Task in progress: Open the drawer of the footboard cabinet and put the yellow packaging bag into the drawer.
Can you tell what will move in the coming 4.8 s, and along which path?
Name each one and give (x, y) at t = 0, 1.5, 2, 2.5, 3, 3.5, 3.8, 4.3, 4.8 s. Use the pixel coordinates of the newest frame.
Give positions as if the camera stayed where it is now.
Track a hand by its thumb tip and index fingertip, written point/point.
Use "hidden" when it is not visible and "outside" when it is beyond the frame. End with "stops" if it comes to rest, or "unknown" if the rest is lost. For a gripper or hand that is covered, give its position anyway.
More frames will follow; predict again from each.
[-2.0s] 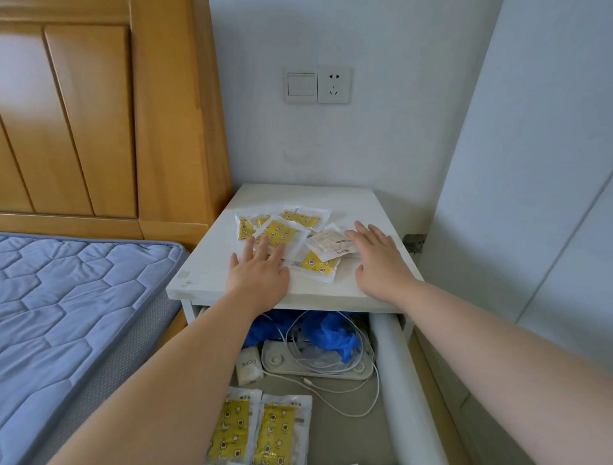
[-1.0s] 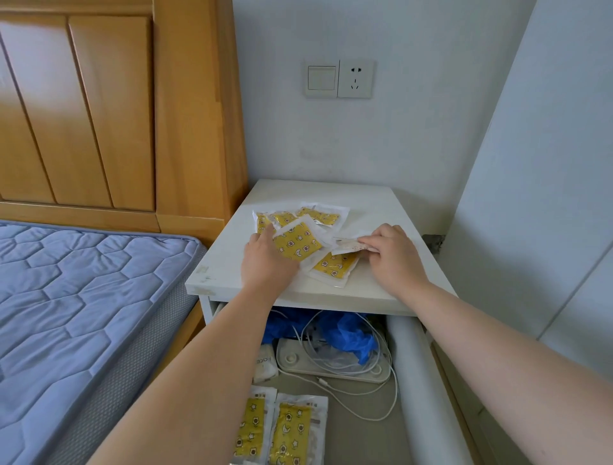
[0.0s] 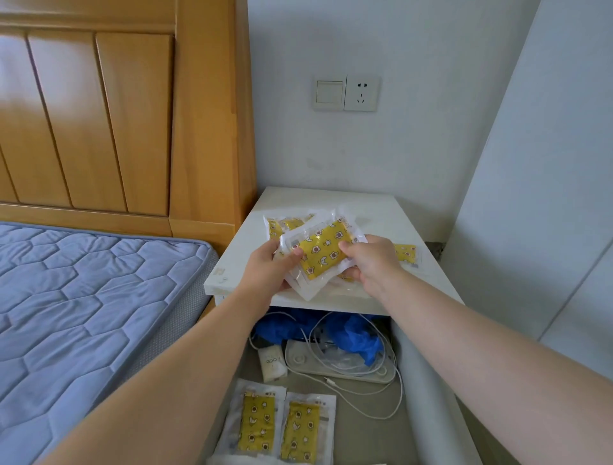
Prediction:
yellow packaging bag: (305, 266) (305, 385) (281, 382) (244, 428) (248, 435) (255, 432) (258, 449) outside outside
yellow packaging bag: (324, 248) (322, 392) (300, 391) (300, 405) (299, 435) (300, 432) (302, 435) stops
left hand: (300, 250)/(300, 243) (295, 395)/(300, 385) (282, 388)/(284, 378) (259, 350)/(268, 335) (258, 389)/(273, 366) (280, 443)/(282, 390) (296, 419)/(282, 383) (304, 325)/(314, 318) (304, 306)/(315, 309)
right hand: (337, 247)/(339, 243) (326, 379)/(324, 369) (311, 383)/(306, 368) (300, 386)/(310, 387) (281, 402)/(287, 405) (310, 442)/(328, 427) (320, 417)/(335, 408) (368, 305)/(363, 273) (365, 302)/(359, 288)

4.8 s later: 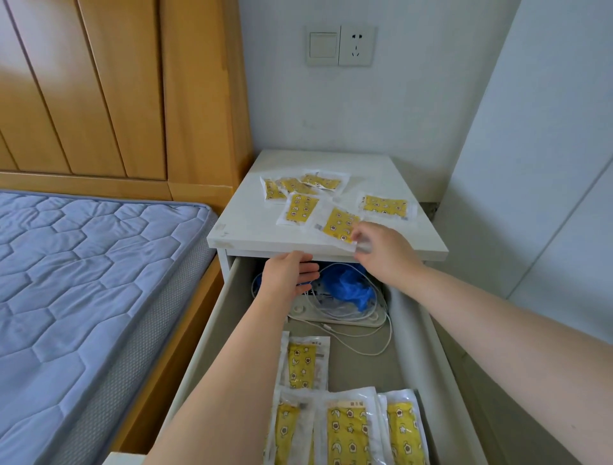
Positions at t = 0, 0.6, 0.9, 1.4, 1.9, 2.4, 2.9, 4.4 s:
yellow packaging bag: (340, 224) (333, 255) (337, 287) (306, 318) (312, 317) (307, 322) (266, 361) (266, 365)
yellow packaging bag: (385, 205) (382, 205) (371, 223) (329, 313) (323, 308) (321, 314) (310, 357) (299, 369)
left hand: (301, 255)/(311, 258) (323, 256)/(322, 251) (326, 288)/(331, 282) (308, 299)/(315, 306) (312, 320)/(318, 306) (305, 320)/(311, 314) (290, 339)/(284, 324) (284, 347)/(282, 329)
right hand: (356, 250)/(351, 237) (383, 218)/(386, 202) (361, 242)/(377, 216) (358, 320)/(337, 302) (342, 308)/(338, 314) (329, 317)/(333, 310) (315, 350)/(326, 347) (299, 360)/(311, 338)

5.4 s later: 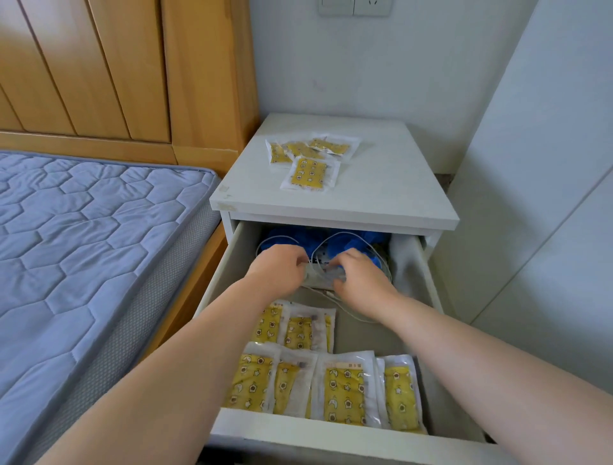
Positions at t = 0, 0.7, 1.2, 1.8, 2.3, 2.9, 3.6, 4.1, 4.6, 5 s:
yellow packaging bag: (309, 174) (309, 174) (309, 174) (320, 185) (317, 182) (308, 178) (305, 174) (305, 174) (305, 172) (309, 177)
yellow packaging bag: (279, 152) (279, 152) (279, 152) (281, 147) (291, 153) (299, 158) hidden hidden hidden (299, 199)
yellow packaging bag: (301, 150) (301, 150) (301, 150) (301, 150) (331, 134) (342, 97) (342, 97) (362, 112) (368, 86) (370, 118)
yellow packaging bag: (330, 147) (330, 147) (330, 147) (330, 147) (330, 147) (340, 144) (346, 163) (354, 162) (373, 150) (366, 182)
left hand: (299, 259)/(307, 255) (304, 175)/(307, 168) (310, 159)/(300, 135) (316, 163)/(302, 138) (309, 161)/(291, 148) (311, 160)/(287, 146) (311, 156)/(289, 152) (311, 156)/(289, 150) (314, 158)/(284, 134) (323, 167)/(293, 172)
right hand: (335, 275)/(329, 258) (354, 189)/(365, 176) (339, 164)/(354, 153) (340, 163)/(351, 150) (348, 152)/(345, 160) (342, 151)/(337, 144) (349, 159)/(327, 144) (343, 172)/(368, 158) (358, 153)/(365, 154) (355, 176)/(357, 178)

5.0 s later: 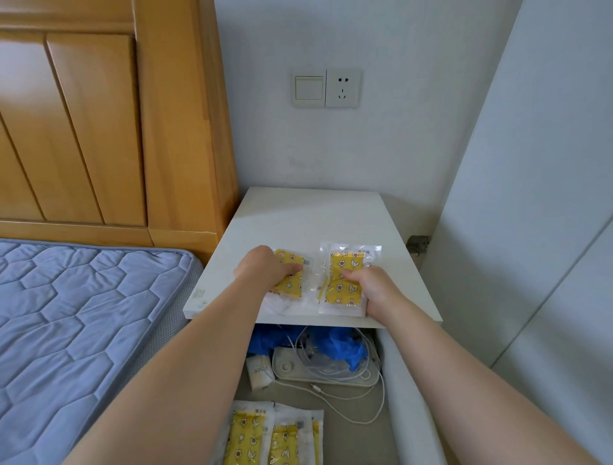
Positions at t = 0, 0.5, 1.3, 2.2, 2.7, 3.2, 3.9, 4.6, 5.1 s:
white cabinet drawer: (311, 407) (311, 407) (311, 407) (311, 407) (311, 407) (311, 407) (311, 407) outside (301, 388)
yellow packaging bag: (288, 274) (314, 321) (250, 416) (246, 431) (243, 442) (247, 442) outside outside hidden
yellow packaging bag: (279, 292) (308, 314) hidden hidden hidden hidden hidden hidden hidden
yellow packaging bag: (343, 288) (371, 396) (289, 462) hidden hidden hidden hidden hidden hidden
yellow packaging bag: (346, 276) (356, 333) (303, 422) (288, 452) (286, 446) (285, 442) outside outside hidden
left hand: (302, 262)/(271, 267) (319, 309)/(318, 303) (241, 410)/(229, 396) (251, 442)/(264, 384) (256, 445)/(262, 392) (276, 432)/(280, 397) outside outside (338, 391)/(329, 323)
right hand: (334, 272)/(337, 270) (344, 318)/(359, 312) (305, 420)/(317, 415) (289, 440)/(301, 405) (286, 437)/(298, 397) (289, 432)/(300, 397) outside outside (378, 399)/(385, 330)

